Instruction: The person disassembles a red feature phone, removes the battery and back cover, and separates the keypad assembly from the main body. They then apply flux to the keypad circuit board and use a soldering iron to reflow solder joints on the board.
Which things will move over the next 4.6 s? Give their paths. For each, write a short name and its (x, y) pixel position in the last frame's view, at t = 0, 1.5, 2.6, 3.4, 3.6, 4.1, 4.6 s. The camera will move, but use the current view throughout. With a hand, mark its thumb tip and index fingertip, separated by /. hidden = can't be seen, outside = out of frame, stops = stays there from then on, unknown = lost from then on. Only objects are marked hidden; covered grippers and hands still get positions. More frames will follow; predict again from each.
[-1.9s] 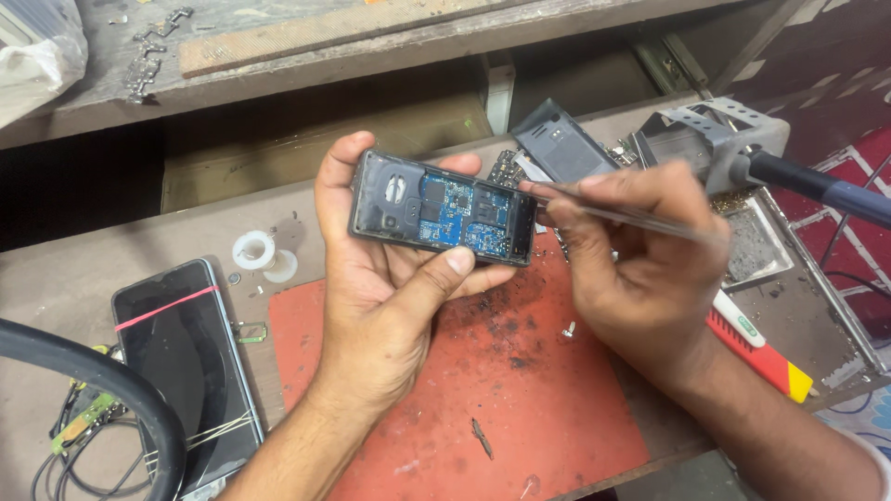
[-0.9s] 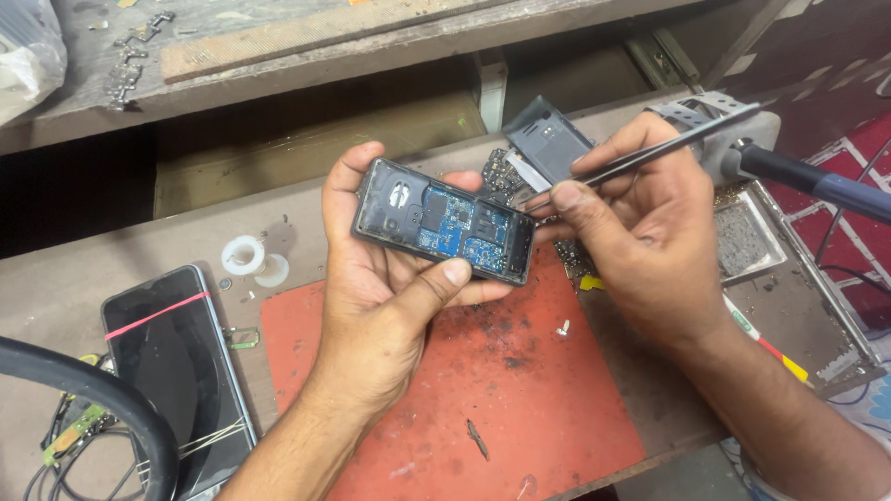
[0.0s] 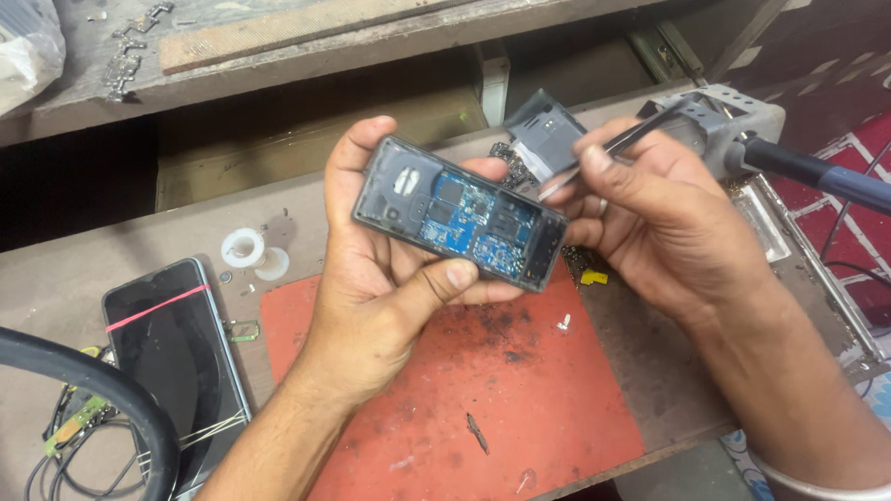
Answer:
metal tweezers: (617, 146) (642, 153) (634, 278) (620, 284) (668, 193) (671, 193) (673, 155)
black phone rear frame: (459, 214) (492, 229) (510, 244) (507, 246) (526, 249) (527, 254) (539, 259)
blue circuit board: (475, 223) (499, 233) (521, 249) (519, 253) (534, 252) (536, 257) (543, 262)
phone front housing with keypad: (459, 217) (486, 233) (507, 246) (505, 249) (523, 252) (525, 257) (536, 262)
left hand: (474, 261)/(386, 118) (486, 258)/(461, 137) (507, 287)/(501, 178) (510, 292)/(496, 184) (508, 296)/(502, 185) (505, 301)/(506, 190) (504, 299)/(517, 192)
right hand: (600, 152)/(584, 155) (598, 164)/(609, 139) (550, 238)/(610, 222) (531, 230)/(578, 218) (574, 206)/(617, 183) (578, 208)/(617, 188) (596, 180)/(624, 157)

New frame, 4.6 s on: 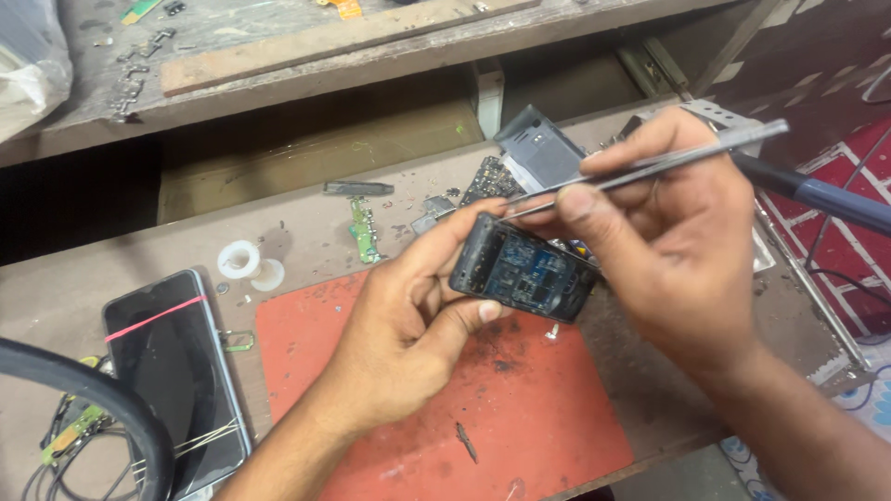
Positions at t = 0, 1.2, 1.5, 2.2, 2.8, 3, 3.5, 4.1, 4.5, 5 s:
metal tweezers: (647, 168) (648, 252) (652, 221) (622, 157) (683, 131) (630, 164) (528, 223) (711, 108) (763, 98) (648, 268)
black phone rear frame: (525, 269) (521, 268) (519, 268) (539, 283) (495, 242) (490, 239) (498, 249) (602, 175) (662, 108) (575, 179)
blue circuit board: (529, 271) (528, 271) (527, 272) (542, 287) (503, 241) (497, 240) (491, 240) (484, 240) (418, 204) (437, 214)
phone front housing with keypad: (522, 271) (518, 271) (516, 272) (535, 285) (487, 246) (480, 243) (478, 252) (485, 240) (426, 207) (444, 214)
left hand: (492, 308)/(503, 205) (506, 310)/(498, 209) (494, 307)/(493, 201) (505, 318)/(509, 198) (486, 293)/(459, 195) (485, 288)/(456, 180) (482, 295)/(464, 193) (464, 287)/(446, 175) (413, 236)/(362, 162) (431, 260)/(383, 179)
right hand: (576, 193)/(601, 170) (560, 236)/(595, 223) (567, 224)/(600, 202) (595, 169)/(587, 155) (626, 163)/(570, 145) (570, 195)/(537, 176) (505, 294)/(467, 199) (645, 202)/(620, 105) (684, 112)/(701, 75) (616, 238)/(635, 198)

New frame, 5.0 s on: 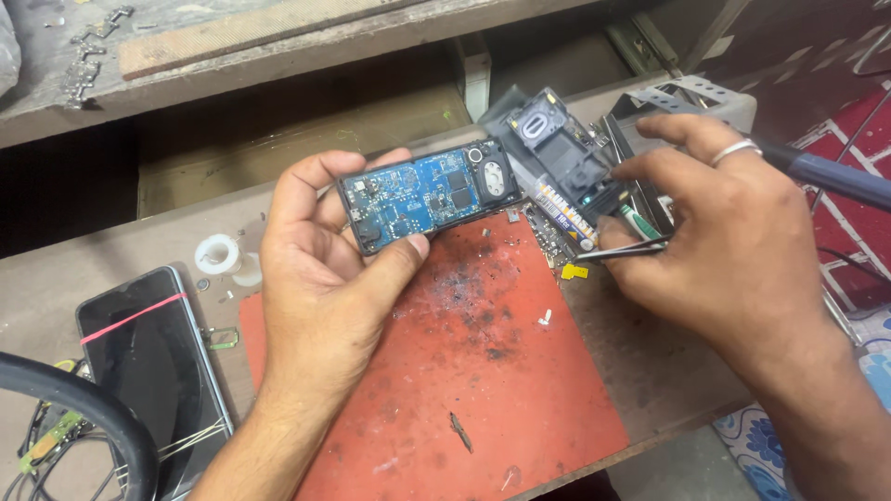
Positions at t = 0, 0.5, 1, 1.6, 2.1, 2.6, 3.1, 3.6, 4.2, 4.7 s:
metal tweezers: (640, 248) (612, 175) (602, 180) (624, 99) (594, 121) (603, 151) (600, 95) (616, 102) (562, 212) (556, 215)
black phone rear frame: (564, 156) (546, 131) stops
blue circuit board: (422, 196) (455, 221) (386, 210) (422, 197) (447, 213) (447, 216) (460, 226) stops
phone front housing with keypad: (429, 196) (462, 213) (386, 197) (410, 193) (434, 210) (435, 215) (448, 223) stops
left hand: (416, 245)/(363, 161) (474, 265)/(427, 188) (334, 183)/(378, 136) (429, 232)/(338, 109) (442, 254)/(384, 154) (443, 257)/(383, 164) (453, 269)/(401, 166) stops
right hand: (608, 219)/(627, 176) (537, 187)/(525, 161) (531, 177)/(518, 152) (634, 81)/(551, 114) (553, 146)/(555, 122) (539, 166)/(552, 158) (552, 135)/(556, 122) (596, 100)/(579, 109) (543, 231)/(535, 193) (574, 221)/(554, 204)

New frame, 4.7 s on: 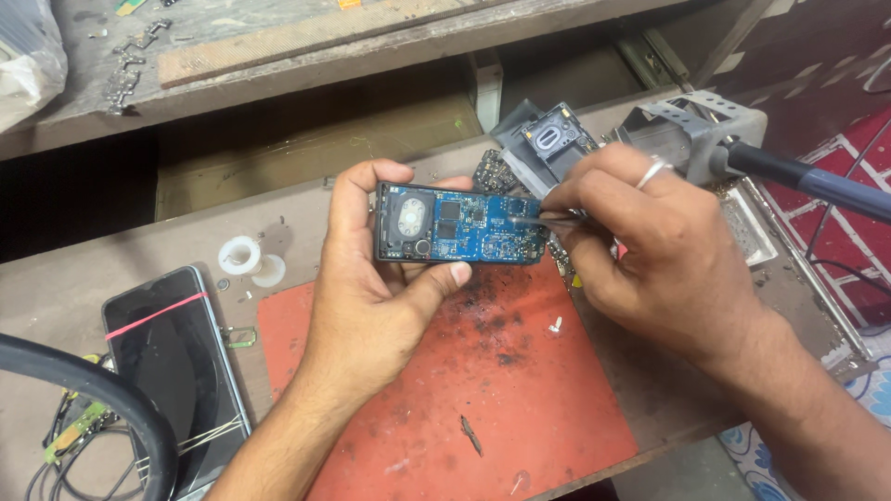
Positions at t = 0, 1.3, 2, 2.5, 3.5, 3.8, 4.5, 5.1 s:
metal tweezers: (564, 221) (616, 154) (554, 201) (550, 209) (420, 282) (446, 270) (518, 235) (512, 255)
blue circuit board: (473, 227) (546, 179) (509, 212) (508, 192) (373, 148) (384, 146) (452, 250) (452, 274)
phone front housing with keypad: (459, 224) (447, 224) (340, 200) (402, 234) (279, 192) (289, 194) (382, 244) (374, 261)
small LCD screen: hidden (423, 218) (320, 168) (395, 244) (279, 202) (290, 203) (373, 251) (362, 230)
pale yellow keypad dome sheet: hidden (495, 243) (371, 242) hidden hidden hidden hidden (364, 337)
left hand: (461, 268)/(413, 175) (440, 261)/(381, 139) (330, 182)/(262, 140) (475, 278)/(398, 151) (352, 200)/(252, 113) (363, 203)/(264, 116) (415, 288)/(370, 194) (384, 213)/(355, 168)
right hand: (581, 228)/(562, 210) (594, 192)/(573, 184) (544, 243)/(541, 229) (517, 243)/(519, 230) (443, 289)/(428, 275) (491, 217)/(492, 202) (493, 280)/(466, 194) (499, 293)/(463, 183)

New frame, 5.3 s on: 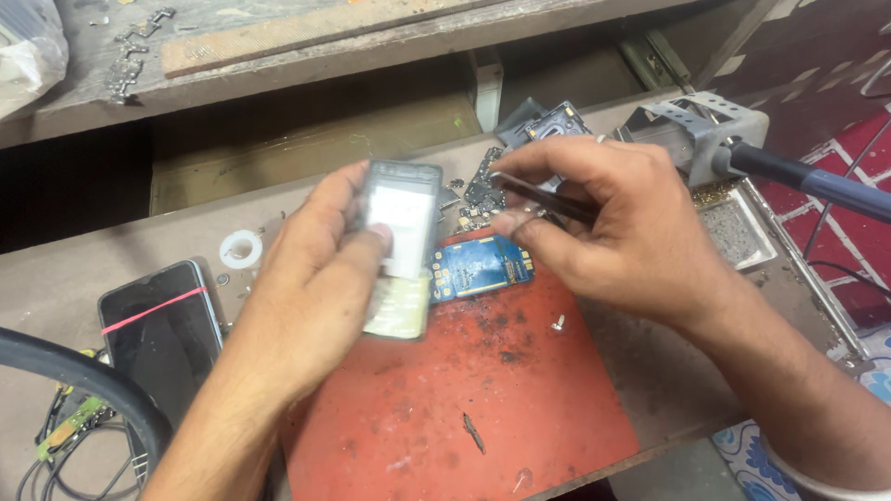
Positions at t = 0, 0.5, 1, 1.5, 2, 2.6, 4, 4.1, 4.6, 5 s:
metal tweezers: (546, 198) (480, 226) (560, 150) (569, 179) (572, 177) (470, 271) (582, 143) (568, 115) (489, 122) (505, 90)
phone front housing with keypad: (398, 250) (444, 256) (426, 251) (396, 226) (413, 232) (439, 233) (363, 178) (372, 185) (332, 174) (348, 171)
small LCD screen: (400, 227) (443, 233) (483, 205) (545, 243) (559, 242) hidden (551, 249) stops
pale yellow keypad dome sheet: (397, 306) (448, 306) (432, 298) (411, 273) (428, 279) (459, 283) (532, 194) (514, 182) (452, 166) (455, 122)
left hand: (380, 229)/(390, 164) (420, 239)/(411, 144) (384, 219)/(399, 158) (374, 238)/(346, 136) (393, 243)/(369, 137) (415, 233)/(391, 143) (342, 188)/(267, 89) (350, 195)/(286, 102) (313, 182)/(237, 72) (328, 180)/(261, 111)
right hand: (502, 233)/(497, 170) (463, 269)/(465, 198) (505, 193)/(514, 169) (543, 209)/(541, 207) (561, 204)/(559, 174) (480, 287)/(457, 247) (561, 177)/(550, 173) (537, 165)/(533, 164) (478, 150)/(479, 138) (480, 131)/(486, 132)

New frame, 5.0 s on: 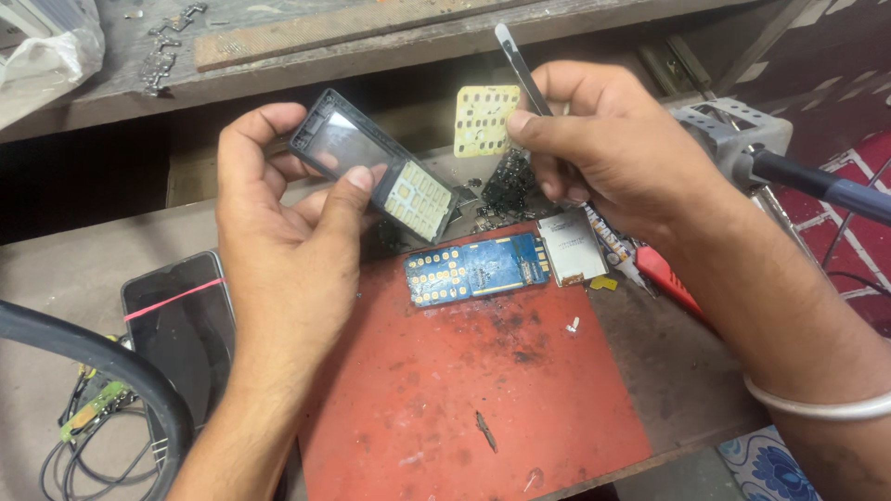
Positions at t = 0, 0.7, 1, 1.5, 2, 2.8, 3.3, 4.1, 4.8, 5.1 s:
metal tweezers: (533, 92) (451, 126) (437, 139) (519, 104) (606, 104) (415, 146) (428, 124) (744, 174) (775, 195) (674, 225)
black phone rear frame: (594, 148) (594, 148) (594, 148) (594, 160) (594, 169) (428, 179) (415, 198) stops
phone front housing with keypad: (376, 167) (414, 208) stops
pale yellow keypad dome sheet: (487, 121) (433, 176) (424, 186) (415, 198) stops
left hand: (357, 175)/(296, 107) (314, 161)/(290, 110) (316, 158)/(285, 103) (321, 173)/(291, 108) (341, 181)/(310, 108) (322, 159)/(278, 94) (333, 175)/(304, 99) (476, 308)/(477, 243) (490, 284)/(489, 221) (479, 280)/(486, 221)
right hand: (507, 131)/(513, 133) (447, 155)/(455, 150) (439, 166)/(441, 158) (516, 138)/(499, 130) (596, 141)/(619, 111) (473, 139)/(451, 139) (425, 157)/(424, 140) (725, 177)/(700, 175) (749, 197)/(728, 191) (652, 222)/(652, 203)

